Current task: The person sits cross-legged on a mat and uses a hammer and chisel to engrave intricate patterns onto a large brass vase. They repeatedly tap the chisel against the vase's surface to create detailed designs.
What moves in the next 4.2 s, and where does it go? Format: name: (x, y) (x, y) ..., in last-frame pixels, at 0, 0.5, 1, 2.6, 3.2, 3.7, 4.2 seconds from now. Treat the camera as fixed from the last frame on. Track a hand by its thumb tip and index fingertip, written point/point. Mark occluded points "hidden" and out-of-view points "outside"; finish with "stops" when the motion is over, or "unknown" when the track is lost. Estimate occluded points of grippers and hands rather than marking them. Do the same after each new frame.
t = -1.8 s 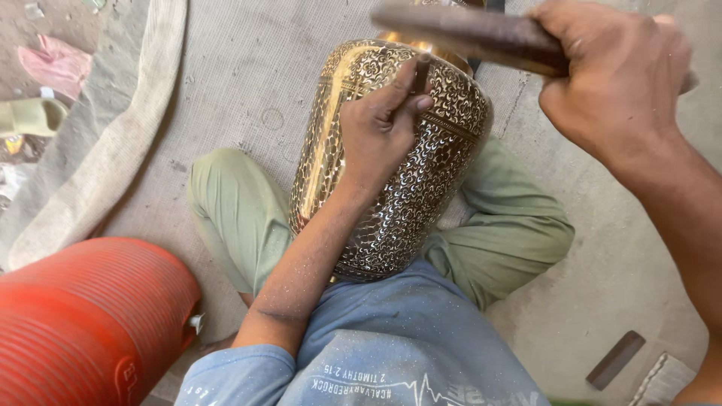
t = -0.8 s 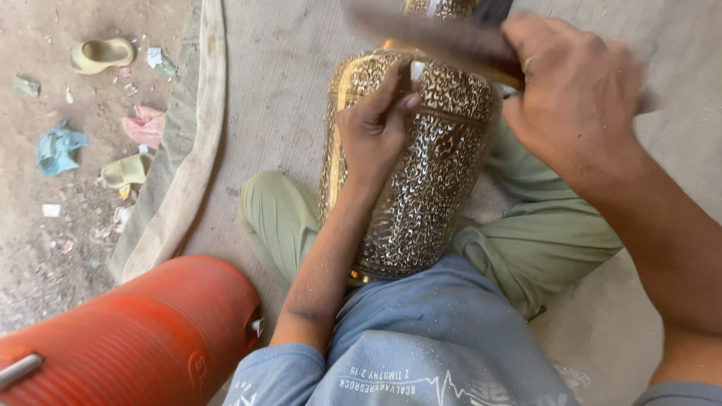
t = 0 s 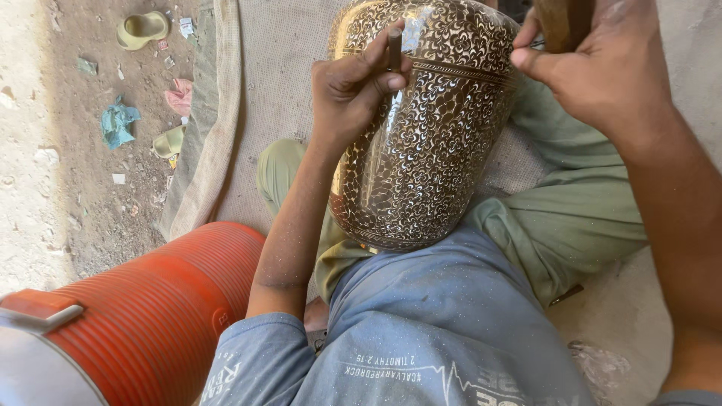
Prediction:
small metal chisel: (395, 51) (396, 51) (393, 55) (396, 52) (405, 46) (403, 42) (391, 34)
wooden stick mallet: (562, 23) (491, 26) (528, 42) (540, 59) (504, 40) (525, 30) hidden
left hand: (404, 77)/(405, 54) (404, 79)/(402, 37) (402, 79)/(400, 42) (401, 76)/(403, 50) (408, 69)/(409, 35) (406, 63)/(406, 30) (399, 61)/(390, 25)
right hand: (521, 55)/(539, 33) (518, 61)/(520, 22) (522, 64)/(521, 36) (549, 84)/(554, 64) (534, 64)/(545, 51) (508, 46)/(516, 39) unknown

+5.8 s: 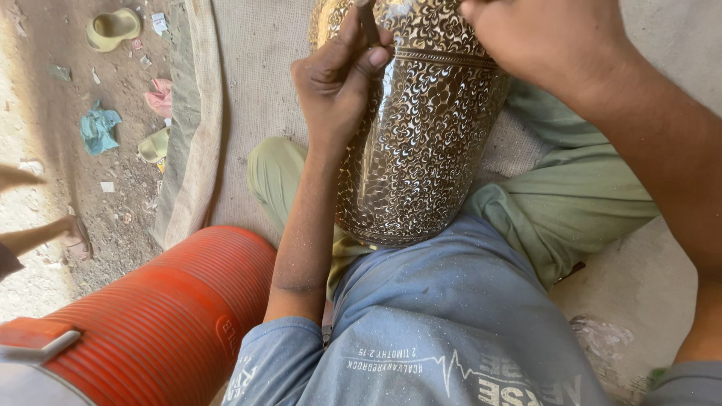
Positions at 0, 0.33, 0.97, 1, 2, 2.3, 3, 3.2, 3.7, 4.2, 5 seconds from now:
small metal chisel: (369, 24) (369, 27) (369, 25) (369, 25) (447, 55) (448, 57) (449, 59) (450, 60) (453, 59) (459, 58) (466, 75)
wooden stick mallet: hidden (463, 3) outside outside (522, 68) (600, 60) (531, 76) (542, 77) (535, 87) (624, 73) (590, 97)
left hand: (382, 50)/(373, 21) (381, 51)/(372, 19) (383, 50)/(369, 13) (384, 50)/(370, 14) (425, 77)/(462, 36) (427, 79)/(465, 38) (429, 82)/(465, 49) (431, 80)/(467, 49) (434, 74)/(471, 49) (439, 72)/(475, 50) (445, 83)/(471, 72)
right hand: (487, 12)/(494, 10) (484, 17)/(492, 12) outside outside (503, 115)/(528, 83) (498, 117)/(527, 88) (508, 114)/(533, 92) (511, 114)/(537, 89) (520, 117)/(541, 92) (518, 116)/(549, 92) (527, 105)/(556, 88)

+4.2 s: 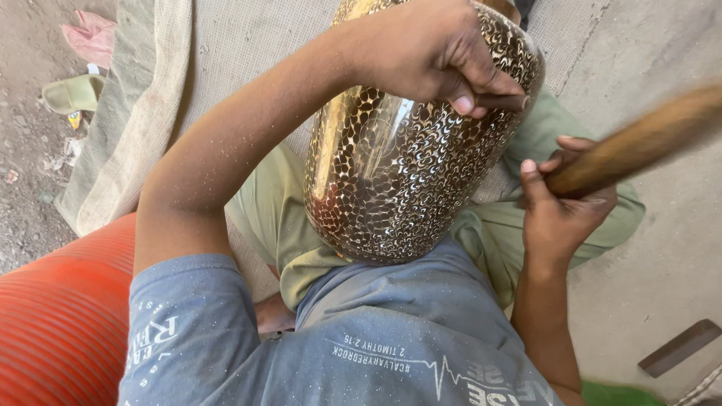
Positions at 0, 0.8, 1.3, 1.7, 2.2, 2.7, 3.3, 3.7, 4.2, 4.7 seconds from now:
small metal chisel: (501, 103) (503, 121) (488, 103) (480, 119) (479, 119) (477, 120) (477, 121) (480, 119) (482, 117) (482, 129)
wooden stick mallet: (626, 149) (584, 158) (569, 146) (592, 130) (643, 179) (557, 163) (560, 167) (575, 165) (647, 181) (560, 164)
left hand: (476, 111)/(519, 100) (480, 123)/(509, 120) (457, 114)/(504, 95) (455, 130)/(495, 119) (452, 130)/(502, 118) (449, 132)/(490, 124) (446, 130)/(496, 124) (446, 128)/(495, 123) (448, 129)/(497, 123) (457, 139)/(494, 137)
right hand: (522, 162)/(558, 148) (525, 151)/(558, 143) (506, 168)/(544, 149) (518, 169)/(564, 132) (518, 157)/(556, 145) (524, 152)/(552, 145) (524, 153)/(551, 150) (524, 157)/(554, 155) (527, 155)/(553, 146) (536, 155)/(570, 149)

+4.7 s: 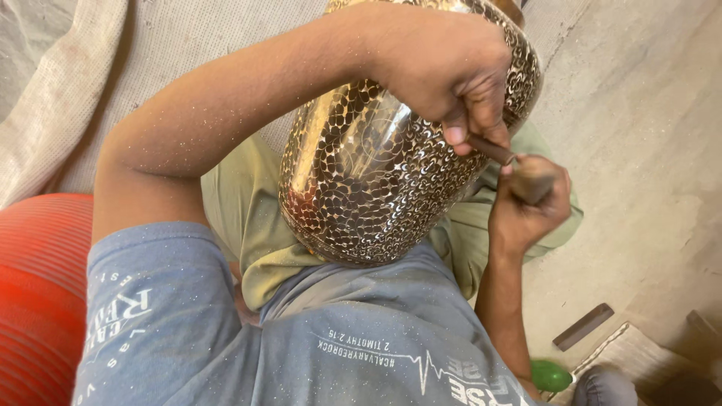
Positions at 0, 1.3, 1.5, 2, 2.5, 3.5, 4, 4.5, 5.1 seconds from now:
large engraved brass vase: (404, 126) (404, 126) (404, 126) (404, 126) (404, 126) (404, 126) (404, 126) (407, 130) (420, 137)
small metal chisel: (490, 149) (503, 150) (505, 149) (506, 148) (505, 150) (495, 151) (519, 123) outside outside
wooden stick mallet: (531, 180) (538, 174) (540, 175) (600, 194) (544, 174) (529, 177) (556, 167) (488, 176) (483, 180)
left hand: (463, 156)/(500, 158) (473, 160)/(529, 158) (471, 158)/(526, 156) (472, 155)/(524, 153) (471, 156)/(528, 158) (467, 153)/(516, 156) (482, 129)/(538, 111) outside outside
right hand: (510, 170)/(542, 168) (499, 166)/(528, 158) (504, 167)/(532, 158) (497, 170)/(529, 157) (501, 167)/(533, 154) (496, 173)/(523, 167) (489, 177)/(514, 167) (445, 196)/(448, 186) (461, 176)/(448, 149)

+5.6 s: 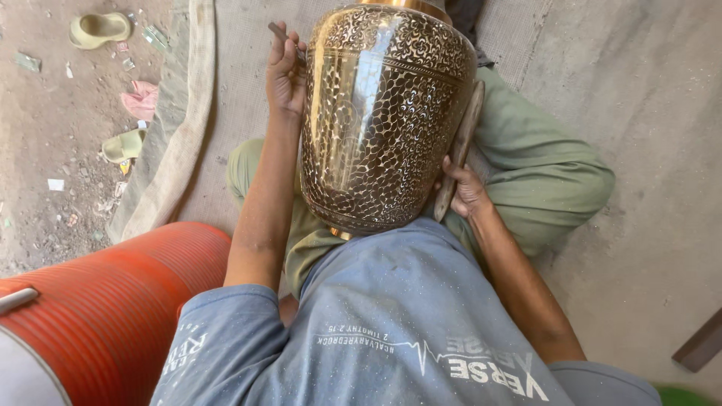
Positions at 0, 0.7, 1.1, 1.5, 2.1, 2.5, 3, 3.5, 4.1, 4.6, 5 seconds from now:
small metal chisel: (282, 35) (358, 25) (425, 45) (429, 43) (425, 44) (419, 44) (420, 43) (421, 45) (426, 47) (438, 48) (423, 50)
wooden stick mallet: (460, 149) (481, 146) (494, 68) (540, 27) outside outside (472, 40) (521, 17) (515, 35) (502, 49) (478, 69)
left hand: (294, 11)/outside (384, 41)/(381, 4) (434, 55)/(448, 33) (433, 54)/(449, 27) (431, 55)/(444, 29) (429, 54)/(440, 34) (428, 57)/(441, 31) (431, 57)/(444, 38) (433, 54)/(447, 39) (437, 59)/(450, 48) (426, 56)/(440, 36)
right hand: (432, 139)/(425, 133) (453, 146)/(468, 137) (469, 112)/(498, 82) (497, 78)/(514, 42) (500, 75)/(505, 43) (497, 77)/(499, 49) (489, 78)/(503, 47) (495, 84)/(509, 56) (507, 98)/(516, 79) (501, 97)/(514, 66) (495, 106)/(508, 78)

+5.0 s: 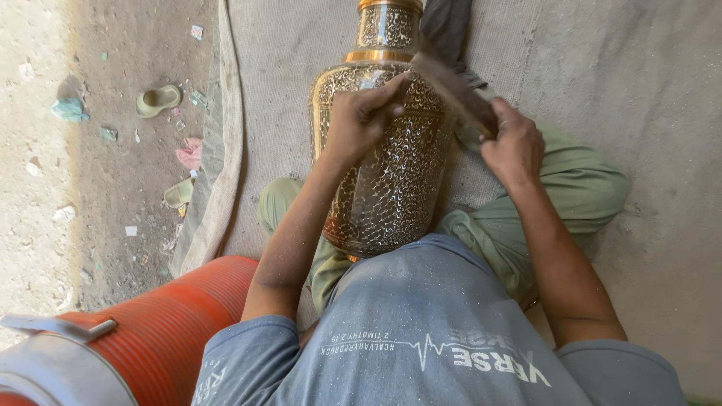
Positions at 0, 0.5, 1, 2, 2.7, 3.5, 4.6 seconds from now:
wooden stick mallet: (459, 98) (497, 51) (458, 71) (448, 83) (496, 73) (474, 71) (430, 72)
left hand: (402, 100)/(411, 82) (405, 101)/(411, 81) (405, 100)/(413, 84) (405, 102)/(412, 92) (406, 100)/(413, 97) (397, 102)/(403, 80) (392, 103)/(396, 93)
right hand: (480, 128)/(488, 102) (480, 97)/(476, 76) (470, 100)/(473, 78) (471, 114)/(475, 87) (480, 117)/(484, 101) (481, 124)/(481, 102) (461, 90)/(453, 70)

